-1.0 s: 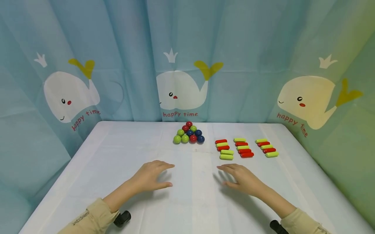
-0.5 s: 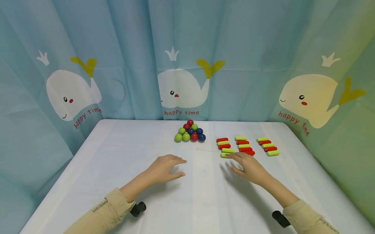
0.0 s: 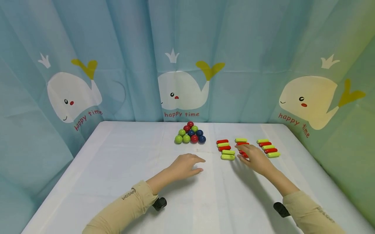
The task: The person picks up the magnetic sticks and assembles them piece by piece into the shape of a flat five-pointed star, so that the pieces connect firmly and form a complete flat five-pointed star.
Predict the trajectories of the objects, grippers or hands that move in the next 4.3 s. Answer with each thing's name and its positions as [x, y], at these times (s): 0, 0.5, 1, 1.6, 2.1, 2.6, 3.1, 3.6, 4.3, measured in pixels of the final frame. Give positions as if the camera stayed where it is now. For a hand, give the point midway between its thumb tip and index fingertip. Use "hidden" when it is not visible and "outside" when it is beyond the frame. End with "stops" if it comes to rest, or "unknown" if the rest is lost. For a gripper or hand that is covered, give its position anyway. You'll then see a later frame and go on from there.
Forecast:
yellow-green magnetic stick: [228, 157] [228, 157] [228, 157] [229, 159] [227, 162] [222, 162] [213, 161] [204, 161] [180, 156]
left hand: [211, 166] [229, 159] [236, 156] [234, 158] [230, 166] [228, 165] [220, 163] [212, 162] [189, 158]
right hand: [244, 152] [253, 147] [255, 145] [252, 146] [251, 148] [250, 148] [242, 149] [229, 153] [206, 148]

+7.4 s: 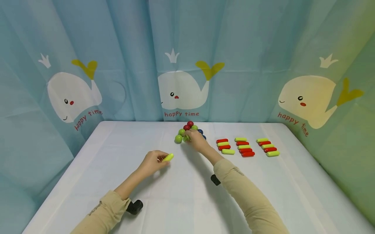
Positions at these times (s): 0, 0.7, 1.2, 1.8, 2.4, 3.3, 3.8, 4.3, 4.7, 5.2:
yellow-green magnetic stick: [168, 158] [171, 156] [174, 156] [176, 157] [177, 158] [175, 162] [172, 163] stops
green magnetic ball: [186, 138] [188, 140] [188, 144] [183, 149] [182, 150] [180, 152] [177, 153] stops
yellow-green magnetic stick: [228, 151] [228, 151] [228, 151] [228, 151] [228, 151] [228, 151] [228, 151] [227, 151] [226, 152] [220, 151]
left hand: [177, 159] [180, 156] [183, 157] [184, 158] [185, 159] [184, 162] [181, 163] stops
right hand: [192, 139] [195, 139] [194, 143] [190, 148] [189, 149] [219, 149] [233, 151] [237, 153] [235, 153] [226, 152]

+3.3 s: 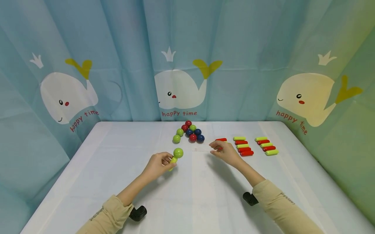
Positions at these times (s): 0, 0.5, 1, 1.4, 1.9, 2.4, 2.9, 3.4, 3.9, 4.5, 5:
yellow-green magnetic stick: [173, 162] [170, 164] [168, 164] [169, 163] [169, 163] [169, 162] [169, 162] [171, 163] [170, 163] [168, 170] [167, 172]
green magnetic ball: [178, 153] [175, 154] [174, 154] [175, 153] [174, 152] [174, 152] [174, 151] [177, 151] [174, 151] [168, 156] [164, 159]
yellow-green magnetic stick: [226, 151] [226, 151] [226, 151] [225, 151] [218, 150] [208, 148] [195, 144] [184, 145] [184, 147] [177, 149] [171, 148]
left hand: [182, 162] [180, 163] [178, 163] [178, 162] [178, 162] [178, 161] [178, 160] [180, 160] [179, 155] [178, 156] [173, 159]
right hand: [218, 149] [232, 150] [235, 152] [234, 152] [225, 151] [215, 149] [203, 145] [192, 145] [192, 147] [184, 146] [187, 141]

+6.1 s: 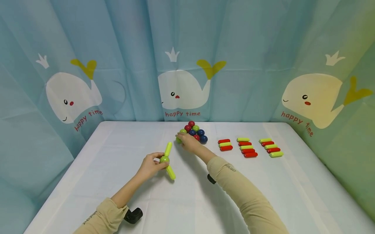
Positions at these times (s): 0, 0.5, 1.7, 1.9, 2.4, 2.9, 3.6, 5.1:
yellow-green magnetic stick: [171, 172] [171, 173] [179, 174] [179, 174] [178, 176] [180, 179] [179, 178] [176, 166]
green magnetic ball: [164, 160] [166, 161] [173, 162] [173, 161] [174, 163] [173, 167] [173, 167] [167, 164]
yellow-green magnetic stick: [167, 148] [169, 149] [178, 151] [178, 150] [178, 153] [177, 159] [176, 158] [171, 154]
green magnetic ball: [179, 140] [182, 143] [182, 140] [182, 140] [183, 144] [180, 151] [179, 151] [174, 149]
right hand: [186, 141] [188, 145] [190, 139] [190, 139] [191, 143] [189, 149] [211, 145] [212, 139]

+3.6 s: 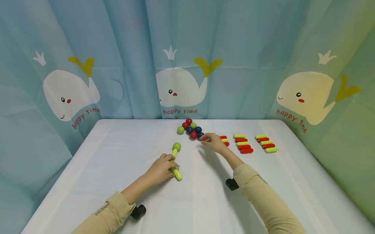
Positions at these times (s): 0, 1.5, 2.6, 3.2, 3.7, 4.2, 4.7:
yellow-green magnetic stick: [177, 174] [174, 162] [175, 163] stops
dark blue magnetic ball: [200, 136] [201, 136] [202, 144] [192, 154] [185, 160] [184, 164] [183, 166]
left hand: [184, 172] [179, 163] [180, 163] [179, 163] [179, 162] [179, 163] [189, 168]
right hand: [208, 141] [209, 135] [207, 144] [199, 153] [192, 159] [190, 164] [192, 165]

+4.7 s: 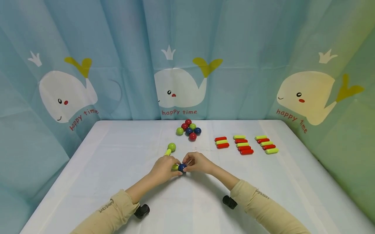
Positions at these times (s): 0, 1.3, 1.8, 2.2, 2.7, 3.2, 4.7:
yellow-green magnetic stick: [175, 167] [166, 174] hidden hidden hidden hidden hidden
dark blue magnetic ball: [182, 168] [173, 178] [168, 177] [170, 177] [173, 175] [174, 174] [174, 172]
red magnetic stick: [223, 146] [222, 146] [222, 148] [219, 151] [201, 160] [188, 163] [184, 166]
left hand: [189, 170] [181, 179] [177, 178] [179, 177] [181, 175] [182, 174] [186, 173]
right hand: [191, 167] [232, 147] [231, 150] [226, 153] [209, 161] [198, 163] [202, 141]

